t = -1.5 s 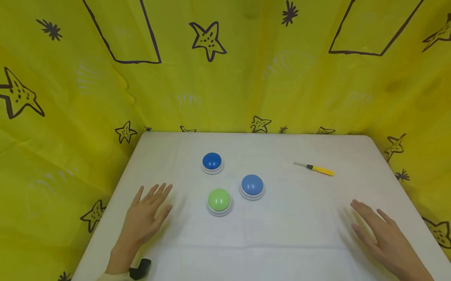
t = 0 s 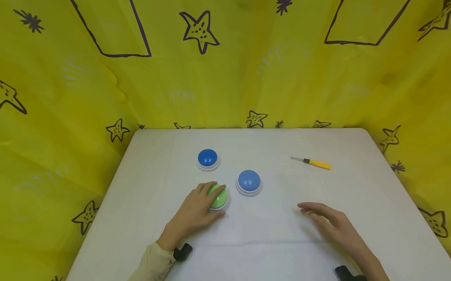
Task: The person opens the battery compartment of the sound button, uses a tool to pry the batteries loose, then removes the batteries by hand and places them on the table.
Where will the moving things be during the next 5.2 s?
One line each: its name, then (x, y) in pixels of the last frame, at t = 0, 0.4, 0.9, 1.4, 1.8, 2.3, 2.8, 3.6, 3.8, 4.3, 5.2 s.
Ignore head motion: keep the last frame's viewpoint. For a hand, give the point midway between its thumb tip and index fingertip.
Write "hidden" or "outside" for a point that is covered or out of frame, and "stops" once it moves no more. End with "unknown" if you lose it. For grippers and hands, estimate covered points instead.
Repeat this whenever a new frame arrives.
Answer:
green sound button with white base: (218, 197) (220, 196) (229, 191) (236, 190) (245, 186) (251, 183) stops
white battery cover: hidden hidden hidden (232, 191) (241, 188) (249, 187) (254, 186) hidden hidden hidden (261, 185)
left hand: (228, 201) (230, 197) (234, 185) (236, 178) (244, 175) (251, 173) (253, 174) (256, 175) stops
right hand: (310, 212) (303, 212) (287, 211) (278, 208) (274, 204) (263, 194) (262, 190) (264, 192) (264, 195) stops

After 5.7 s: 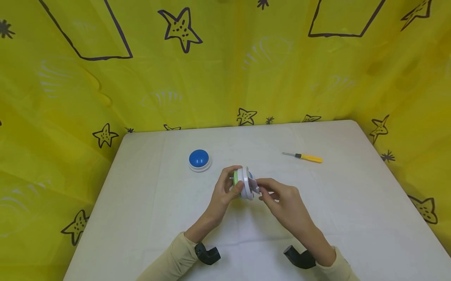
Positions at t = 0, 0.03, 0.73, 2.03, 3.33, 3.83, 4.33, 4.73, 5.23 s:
green sound button with white base: (243, 183) (243, 183) (243, 183) (236, 176) (234, 175) (234, 175) (231, 175) (230, 174) (227, 168)
white battery cover: (254, 185) (254, 185) (258, 184) (266, 167) stops
red and black battery: hidden hidden hidden hidden hidden hidden (233, 175) (229, 174) (224, 168)
red and black battery: hidden hidden hidden hidden hidden hidden (230, 177) (226, 176) (221, 170)
left hand: (247, 174) (247, 174) (246, 173) (235, 167) (232, 165) (232, 165) (229, 164) (226, 161) (221, 154)
right hand: (261, 189) (261, 188) (267, 185) (273, 164) (282, 160) (301, 157) (307, 157) (307, 158) (303, 158)

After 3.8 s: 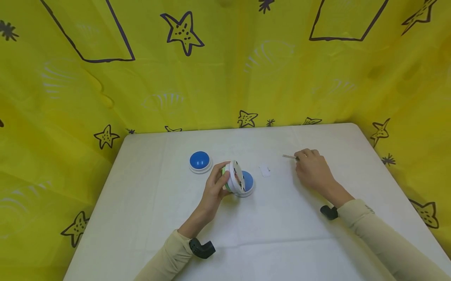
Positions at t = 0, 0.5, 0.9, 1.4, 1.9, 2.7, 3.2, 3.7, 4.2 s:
green sound button with white base: (235, 177) (232, 177) (231, 176) (228, 170) (225, 163) (227, 161) stops
yellow-handled screwdriver: (298, 158) (304, 159) (303, 160) (299, 159) (293, 160) (270, 173) (261, 175) (259, 176) (257, 176)
red and black battery: hidden (233, 177) (230, 176) (225, 170) (223, 163) (226, 162) stops
red and black battery: hidden (230, 179) (227, 178) (222, 172) (220, 164) (223, 164) stops
left hand: (233, 168) (230, 166) (227, 163) (222, 156) (220, 151) (222, 151) (225, 153) (224, 154) (219, 152)
right hand: (302, 160) (307, 159) (307, 161) (304, 160) (298, 161) (275, 175) (265, 177) (261, 179) (260, 181)

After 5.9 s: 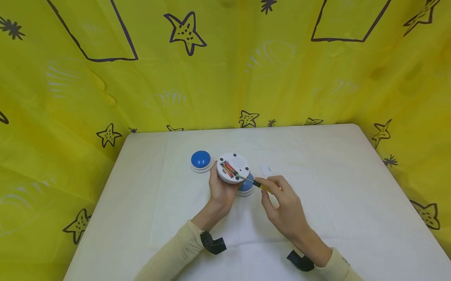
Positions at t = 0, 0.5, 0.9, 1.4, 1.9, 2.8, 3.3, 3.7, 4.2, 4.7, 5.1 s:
green sound button with white base: (233, 168) (239, 178) (245, 184) (247, 191) (249, 199) (251, 201) (252, 202) (253, 206) (251, 207) (250, 206) (248, 205)
yellow-handled screwdriver: (262, 187) (265, 177) (263, 164) (257, 163) (258, 167) (264, 170) (265, 167) (264, 168) (264, 166) (263, 169) (262, 171)
red and black battery: (230, 169) (238, 179) (242, 185) (243, 189) (244, 196) (247, 196) (248, 198) (249, 201) (248, 203) (246, 202) (244, 202)
red and black battery: (228, 170) (234, 181) (238, 184) (239, 188) (240, 194) (243, 195) (245, 196) (245, 199) (244, 201) stops
left hand: (225, 159) (236, 164) (246, 171) (252, 180) (255, 188) (259, 189) (260, 190) (261, 194) (261, 196) (259, 195) (257, 193)
right hand: (264, 187) (270, 175) (271, 166) (267, 169) (267, 173) (265, 177) (271, 174) (269, 175) (267, 176) (265, 179) (264, 179)

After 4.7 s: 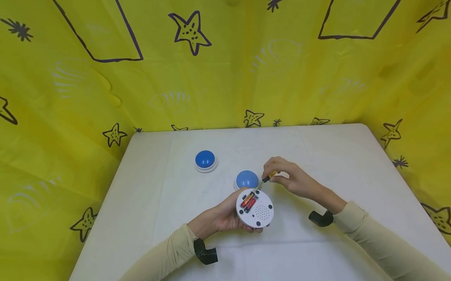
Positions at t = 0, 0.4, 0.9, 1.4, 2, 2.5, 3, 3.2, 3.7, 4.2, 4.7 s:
green sound button with white base: (254, 208) (253, 206) (250, 206) (248, 200) (246, 192) (247, 188) (247, 186) stops
yellow-handled screwdriver: (270, 176) (269, 178) (285, 181) (292, 189) (290, 193) (291, 194) (301, 197) stops
red and black battery: (250, 204) (249, 203) (245, 203) (244, 197) (242, 190) (244, 187) (246, 186) (247, 186) (251, 186) (252, 186) (254, 185)
red and black battery: (247, 201) (245, 200) (241, 200) (239, 195) (238, 189) (240, 187) (243, 188) (244, 188) (248, 189) stops
left hand: (263, 196) (261, 194) (258, 194) (253, 188) (249, 179) (246, 176) (242, 175) stops
right hand: (270, 180) (269, 180) (284, 181) (293, 190) (291, 192) (290, 191) (281, 188) (277, 188) (264, 191) stops

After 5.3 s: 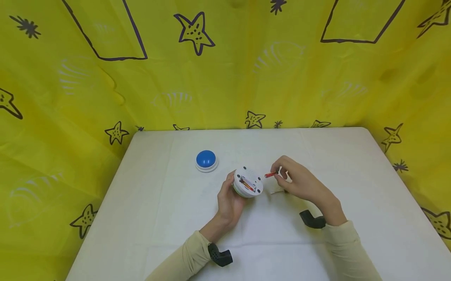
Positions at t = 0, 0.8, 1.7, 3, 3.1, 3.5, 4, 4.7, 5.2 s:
red and black battery: (271, 174) (285, 170) stops
red and black battery: (247, 185) (243, 183) (244, 184) (247, 182) (246, 182) (246, 181) (248, 181) (263, 169) (282, 155)
right hand: (279, 176) (294, 173) (289, 173) (253, 186) (252, 186) (251, 186) (252, 186) (268, 167) (288, 154)

